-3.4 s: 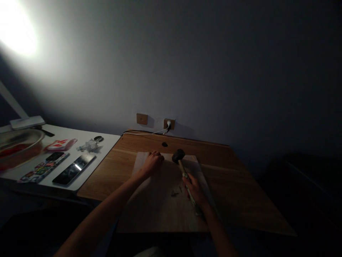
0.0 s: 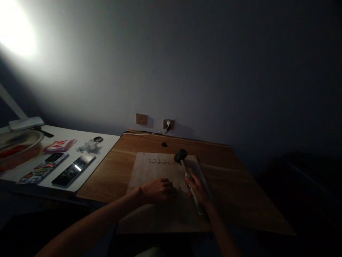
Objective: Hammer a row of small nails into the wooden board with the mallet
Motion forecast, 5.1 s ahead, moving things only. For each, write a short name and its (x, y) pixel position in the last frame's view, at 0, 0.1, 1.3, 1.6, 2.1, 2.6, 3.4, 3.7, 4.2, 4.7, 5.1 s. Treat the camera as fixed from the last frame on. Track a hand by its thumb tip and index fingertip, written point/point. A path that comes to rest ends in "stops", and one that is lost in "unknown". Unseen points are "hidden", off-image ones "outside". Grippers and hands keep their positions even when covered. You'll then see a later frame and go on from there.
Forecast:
left hand: (173, 196)/(174, 196) (173, 196)/(174, 197) (167, 161)/(170, 161) (167, 162)/(170, 160) (167, 162)/(169, 151) (171, 173)/(174, 164) (172, 161)/(174, 163) (174, 161)/(174, 164) (173, 161)/(176, 161) (172, 161)/(176, 154) (172, 162)/(176, 151)
right hand: (184, 176)/(185, 179) (183, 177)/(185, 181) (186, 176)/(187, 180) (185, 176)/(186, 180) (180, 178)/(181, 179) (185, 178)/(185, 178) (190, 177)/(190, 180) (191, 177)/(191, 180) (191, 177)/(191, 180) (189, 178)/(190, 183) (186, 178)/(187, 181)

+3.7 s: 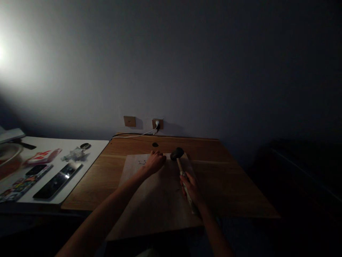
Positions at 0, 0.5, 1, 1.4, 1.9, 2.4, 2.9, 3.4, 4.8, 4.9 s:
black-headed mallet with pale handle: (182, 173) (181, 173) (179, 173) (176, 173) (185, 173) (187, 173) (186, 173) (184, 173) (192, 172) (191, 172)
left hand: (163, 161)/(164, 164) (163, 161)/(167, 160) (162, 161)/(166, 153) (163, 161)/(165, 150) (164, 189)/(170, 187) (168, 166)/(171, 166) (168, 160)/(171, 159) (167, 161)/(171, 153) (176, 164)/(179, 163) (175, 159)/(177, 159)
right hand: (179, 175)/(180, 178) (179, 175)/(180, 178) (177, 176)/(179, 181) (175, 177)/(176, 179) (181, 175)/(182, 178) (183, 174)/(184, 176) (183, 174)/(183, 175) (181, 176)/(182, 179) (188, 172)/(188, 175) (189, 172)/(188, 175)

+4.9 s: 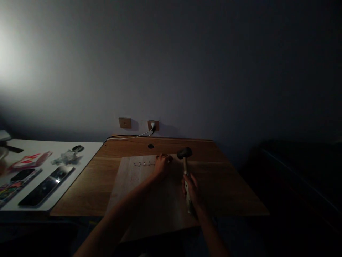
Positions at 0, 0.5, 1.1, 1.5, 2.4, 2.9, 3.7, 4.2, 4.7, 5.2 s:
black-headed mallet with pale handle: (186, 173) (185, 173) (184, 173) (184, 173) (181, 176) (176, 190) (178, 188) stops
pale square wooden board: (151, 191) (151, 191) (151, 191) (151, 191) (151, 191) (151, 191) (150, 192) (192, 185) (210, 181) (188, 182)
left hand: (171, 161)/(173, 160) (171, 162)/(174, 161) (171, 162)/(174, 161) (170, 163)/(173, 155) (170, 163)/(172, 156) (161, 163)/(165, 157) (119, 198)/(121, 190) (165, 198)/(170, 188) (187, 196)/(190, 185) (159, 188)/(163, 181)
right hand: (183, 173)/(183, 176) (183, 173)/(183, 178) (181, 174)/(182, 179) (179, 174)/(181, 177) (175, 178)/(179, 180) (174, 185)/(170, 191) (186, 199)/(182, 191) (226, 196)/(224, 189) (252, 196)/(251, 192) (232, 198)/(232, 194)

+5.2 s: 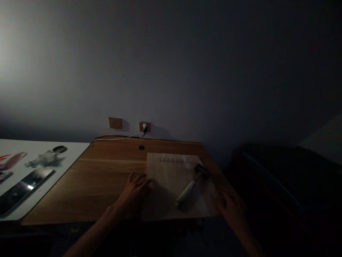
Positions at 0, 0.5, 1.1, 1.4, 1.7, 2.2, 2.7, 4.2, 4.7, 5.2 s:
pale square wooden board: (177, 183) (154, 190) stops
bunch of small nails: hidden hidden hidden hidden hidden hidden hidden hidden (146, 171) (153, 176)
left hand: (149, 189)/(153, 183) (120, 182)/(124, 176) (134, 163)/(139, 163) (135, 150)/(137, 153) (139, 163)/(140, 162) (137, 151)/(139, 156) (142, 165)/(145, 163) (152, 155)/(151, 158) (151, 165)/(154, 163) (155, 168)/(156, 173)
right hand: (217, 196)/(216, 193) (190, 180)/(188, 180) (170, 161)/(169, 162) (174, 148)/(173, 154) (165, 162)/(167, 163) (169, 150)/(168, 156) (160, 163)/(161, 163) (159, 153)/(160, 158) (144, 164)/(143, 167) (150, 160)/(148, 159)

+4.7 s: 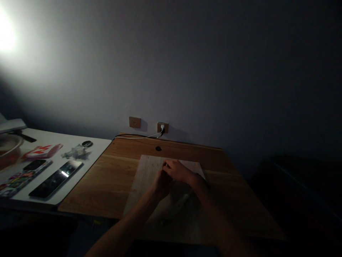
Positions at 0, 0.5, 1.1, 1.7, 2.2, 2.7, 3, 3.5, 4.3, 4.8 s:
pale square wooden board: (169, 196) (169, 196) (169, 196) (169, 193) (164, 191) (132, 179) (128, 178) (147, 186) (163, 197) (163, 197)
bunch of small nails: (165, 175) (172, 181) (174, 183) (164, 187) stops
left hand: (170, 168)/(172, 167) (173, 171)/(175, 178) (179, 187)/(182, 187) (135, 204)/(142, 197) (127, 202)/(131, 193) (94, 191)/(96, 186) (90, 186)/(89, 181) (105, 203)/(111, 198) (127, 210)/(130, 203) (159, 206)/(164, 204)
right hand: (164, 167)/(162, 170) (172, 165)/(169, 163) (202, 190)/(199, 186) (200, 209)/(197, 202) (195, 213)/(193, 205) (160, 202)/(157, 195) (155, 201)/(152, 190) (180, 206)/(178, 196) (197, 213)/(194, 206) (179, 197)/(176, 192)

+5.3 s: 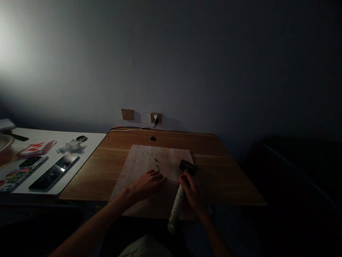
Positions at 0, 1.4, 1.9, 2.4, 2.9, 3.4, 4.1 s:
black-headed mallet with pale handle: (181, 189) (189, 184) (190, 183) (192, 182) (192, 180) (196, 181) (192, 170)
left hand: (160, 184)/(165, 184) (174, 170)/(177, 170) (178, 176)/(183, 176) (177, 160)/(178, 160) (177, 156)/(181, 155) (177, 156)/(181, 154) (176, 157)/(180, 151)
right hand: (181, 178)/(180, 179) (188, 175)/(192, 170) (186, 176)/(193, 171) (188, 175)/(192, 169) (187, 174)/(189, 170) (190, 174)/(190, 171) (184, 163)/(185, 163)

